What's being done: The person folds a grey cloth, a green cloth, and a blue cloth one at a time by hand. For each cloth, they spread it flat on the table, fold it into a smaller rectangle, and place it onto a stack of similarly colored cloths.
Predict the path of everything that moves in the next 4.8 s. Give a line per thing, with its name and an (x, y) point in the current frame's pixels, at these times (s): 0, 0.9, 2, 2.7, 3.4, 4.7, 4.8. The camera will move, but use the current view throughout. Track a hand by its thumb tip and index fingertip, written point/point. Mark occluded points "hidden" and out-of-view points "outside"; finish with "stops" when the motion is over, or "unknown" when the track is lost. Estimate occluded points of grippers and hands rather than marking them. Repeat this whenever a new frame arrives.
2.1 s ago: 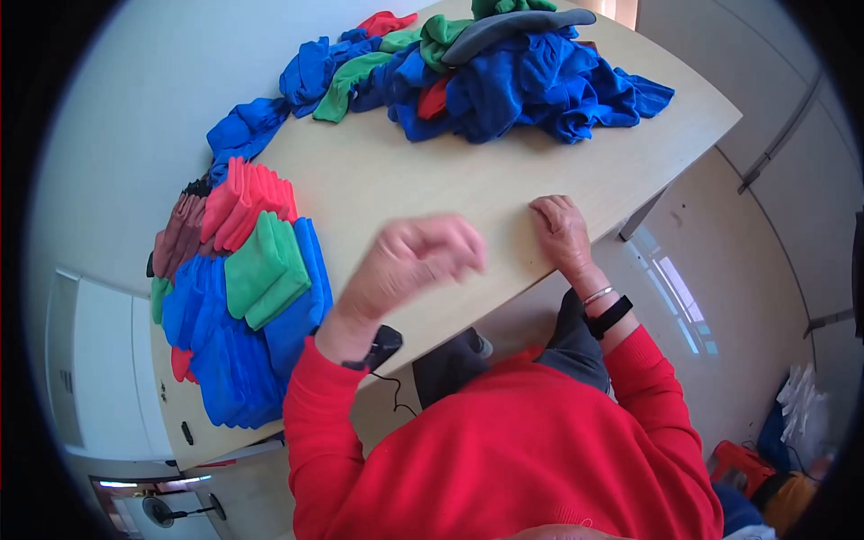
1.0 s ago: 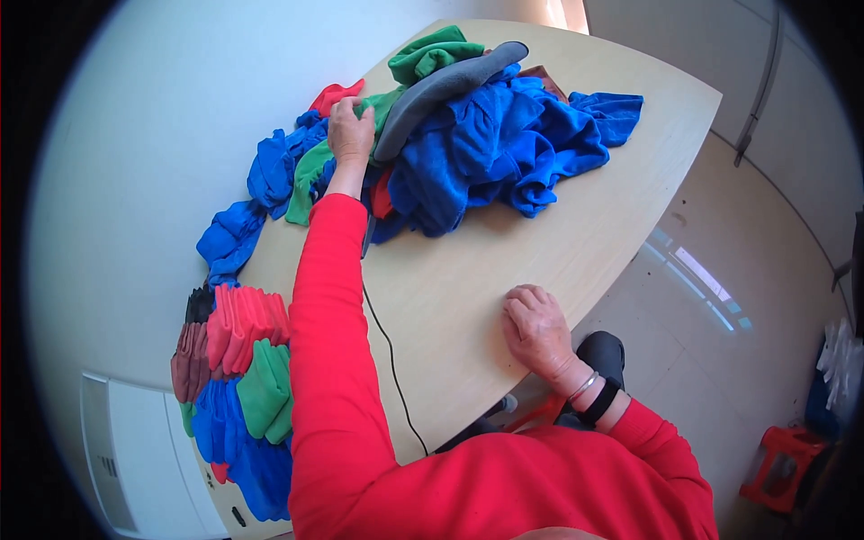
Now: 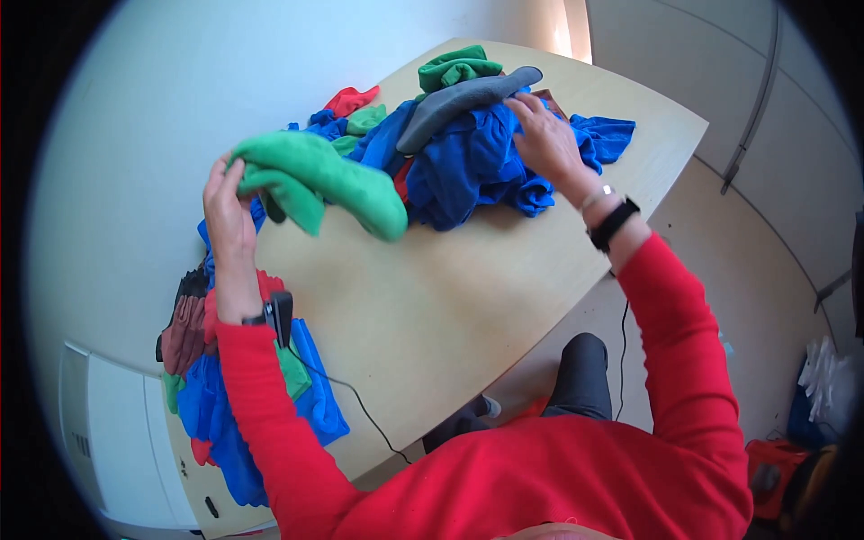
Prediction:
grey cloth with yellow lining: (456, 99) (503, 86) (349, 349) (380, 349) (432, 355) (436, 350) (439, 349)
green cloth: (317, 175) (359, 197) hidden (377, 250) stops
left hand: (237, 159)/(244, 148) (302, 191)/(287, 179) (304, 266)/(309, 266) (365, 357)/(368, 317) (393, 414)/(377, 400) (389, 403)/(387, 397) (390, 402)/(387, 396)
right hand: (522, 126)/(509, 101) (513, 31)/(520, 38) (343, 286)/(339, 246) (309, 244)/(312, 228) (514, 327)/(517, 317) (519, 341)/(521, 346) (526, 348)/(528, 350)

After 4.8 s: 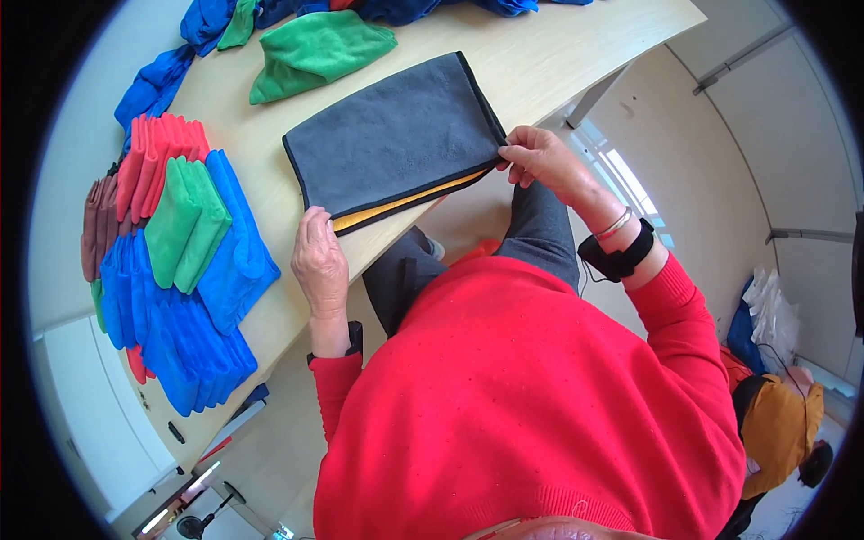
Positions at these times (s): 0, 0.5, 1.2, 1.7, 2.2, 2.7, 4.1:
grey cloth with yellow lining: (393, 140) (395, 144) (379, 141) (391, 139) (394, 147) (366, 146) (366, 135)
left hand: (328, 224)/(324, 214) (334, 234)/(332, 224) (294, 143)/(281, 134) (401, 98)/(384, 65) (410, 98)/(397, 63) (307, 170)/(284, 148) (365, 147)/(350, 135)
right hand: (500, 146)/(501, 151) (504, 155)/(503, 151) (482, 141)/(485, 142) (473, 144)/(480, 140) (469, 146)/(476, 142) (458, 147)/(460, 140) (386, 146)/(397, 130)

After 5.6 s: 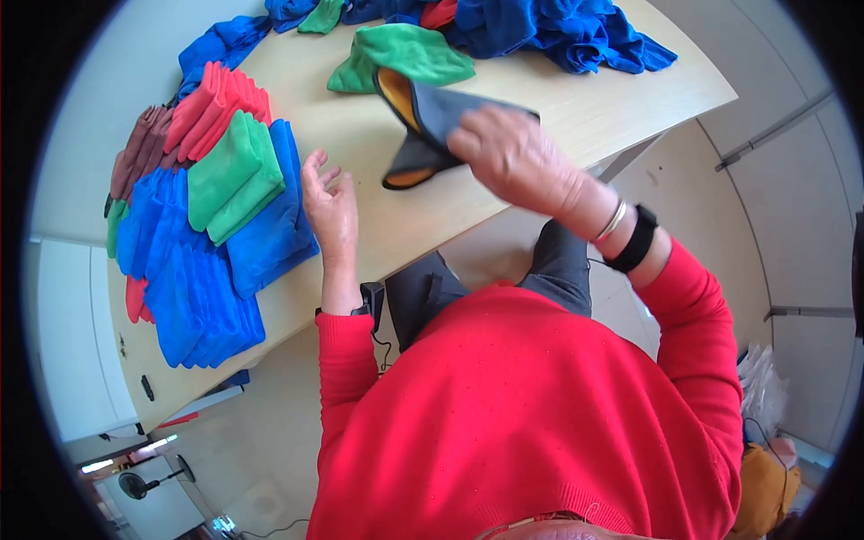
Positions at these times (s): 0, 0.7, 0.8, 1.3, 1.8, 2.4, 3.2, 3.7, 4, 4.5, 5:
grey cloth with yellow lining: (439, 124) (459, 162) (456, 168) (447, 175) (444, 173) (442, 172) (450, 175) (446, 179) (443, 179) (451, 180) (448, 187)
left hand: (349, 172)/(323, 149) (402, 140)/(388, 127) (398, 163)/(384, 148) (392, 189)/(379, 171) (385, 183)/(381, 172) (383, 182)/(380, 171) (393, 190)/(382, 174) (393, 204)/(373, 177) (405, 183)/(392, 146) (440, 181)/(429, 140) (424, 158)/(423, 115)
right hand: (479, 151)/(470, 144) (508, 208)/(496, 201) (508, 210)/(497, 202) (478, 214)/(481, 186) (479, 210)/(479, 191) (472, 206)/(472, 193) (501, 204)/(493, 194) (481, 183)/(478, 154) (451, 196)/(449, 146) (451, 197)/(452, 149) (466, 182)/(460, 140)

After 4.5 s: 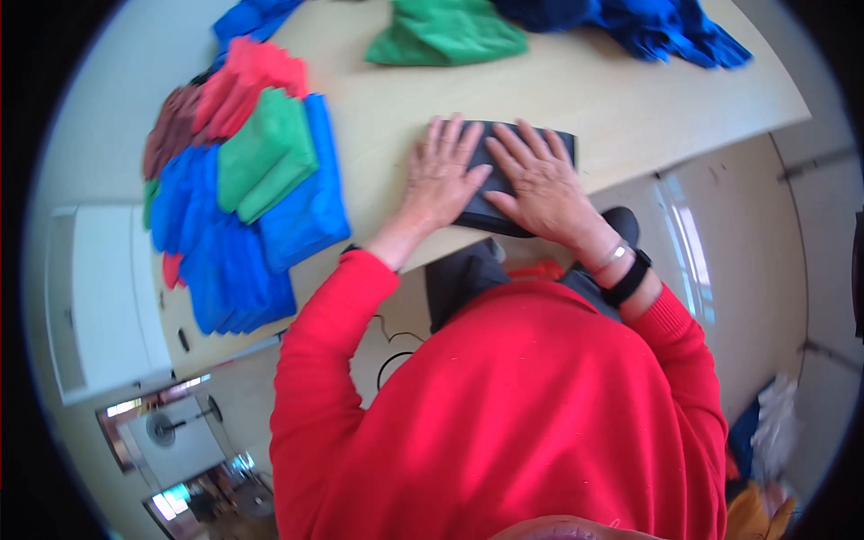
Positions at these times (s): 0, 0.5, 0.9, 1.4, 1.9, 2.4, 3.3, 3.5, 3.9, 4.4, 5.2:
grey cloth with yellow lining: (493, 173) (488, 181) (511, 183) (469, 102) (461, 145) (251, 105) (261, 133) (264, 126) (262, 129) (253, 139) (253, 139)
green cloth: (445, 34) (445, 34) (445, 34) (445, 34) (445, 34) (445, 34) (445, 34) (445, 34) (445, 34) (458, 36) (480, 155)
left hand: (482, 170)/(472, 125) (466, 144)/(466, 98) (468, 147)/(475, 135) (444, 139)/(443, 133) (479, 169)/(477, 161) (245, 104)/(232, 86) (254, 144)/(239, 134) (257, 142)/(251, 127) (257, 141)/(247, 123) (414, 23)/(411, 3) (480, 231)/(466, 203)
right hand: (491, 193)/(495, 139) (508, 177)/(504, 130) (554, 156)/(547, 131) (558, 144)/(542, 124) (538, 187)/(526, 163) (554, 161)/(550, 150) (552, 162)/(548, 154) (552, 163)/(549, 155) (569, 142)/(571, 140) (578, 132)/(580, 134) (544, 220)/(539, 189)

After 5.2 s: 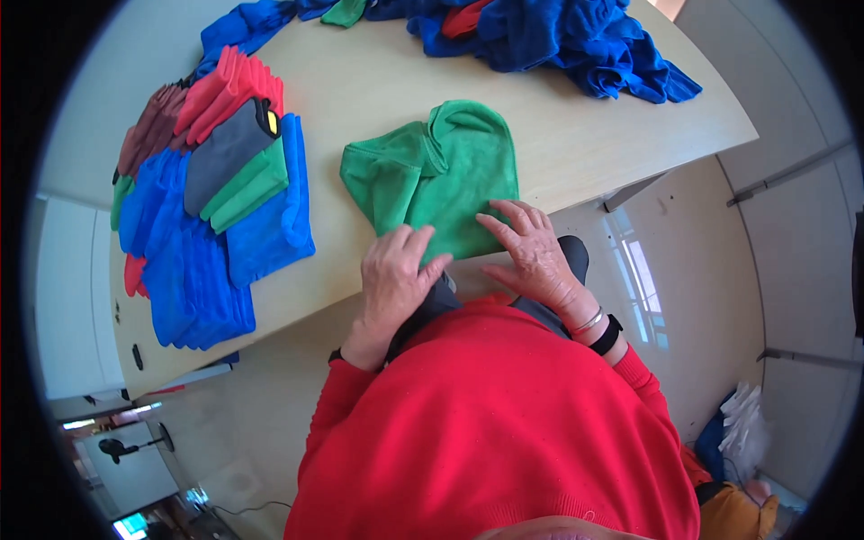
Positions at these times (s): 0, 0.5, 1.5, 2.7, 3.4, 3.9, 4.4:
green cloth: (439, 182) (445, 179) (392, 40) (441, 172) (438, 184) (440, 180) (432, 169)
left hand: (437, 253)/(425, 226) (425, 185)/(401, 166) (223, 20)/(230, 23) (343, 190)/(329, 182) (351, 127)/(345, 120) (346, 127)/(337, 122) (333, 94)/(329, 94)
right hand: (497, 242)/(493, 213) (512, 239)/(495, 217) outside (528, 114)/(521, 104) (513, 113)/(520, 104) (511, 112)/(517, 107) (525, 79)/(524, 79)

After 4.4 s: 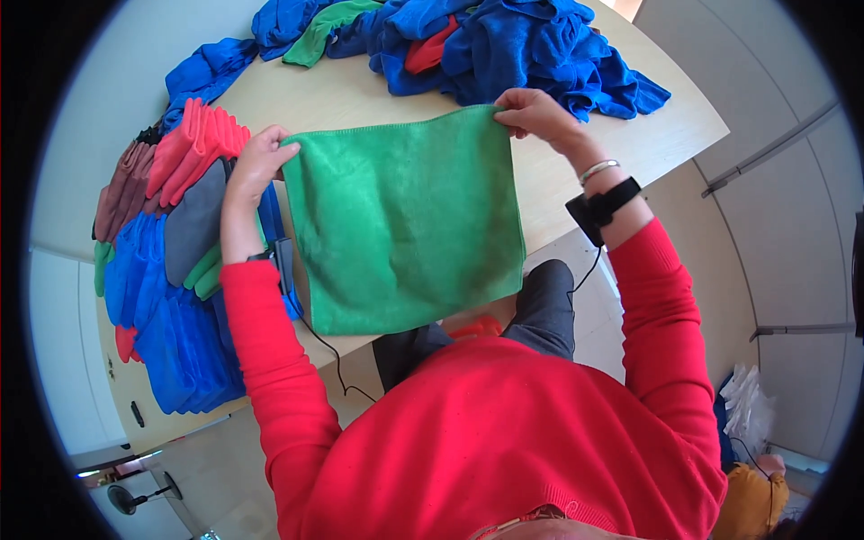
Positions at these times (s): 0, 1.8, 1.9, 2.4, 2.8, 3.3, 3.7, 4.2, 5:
green cloth: (408, 221) (419, 183) (415, 147) (390, 62) (422, 220) (424, 215) (419, 191) (412, 200) (419, 224)
left hand: (302, 150)/(297, 150) (205, 138)/(197, 132) (219, 132)/(214, 126) (210, 115)/(209, 113) (325, 315)/(322, 308) (331, 326)/(326, 319) (306, 250)/(301, 244) (311, 200)/(303, 201) (389, 265)/(368, 225)
right hand: (496, 120)/(495, 118) (631, 81)/(620, 62) (600, 48)/(587, 34) (553, 23)/(543, 12) (543, 257)/(538, 250) (550, 256)/(545, 249) (522, 157)/(513, 151) (490, 132)/(488, 127) (404, 258)/(404, 213)

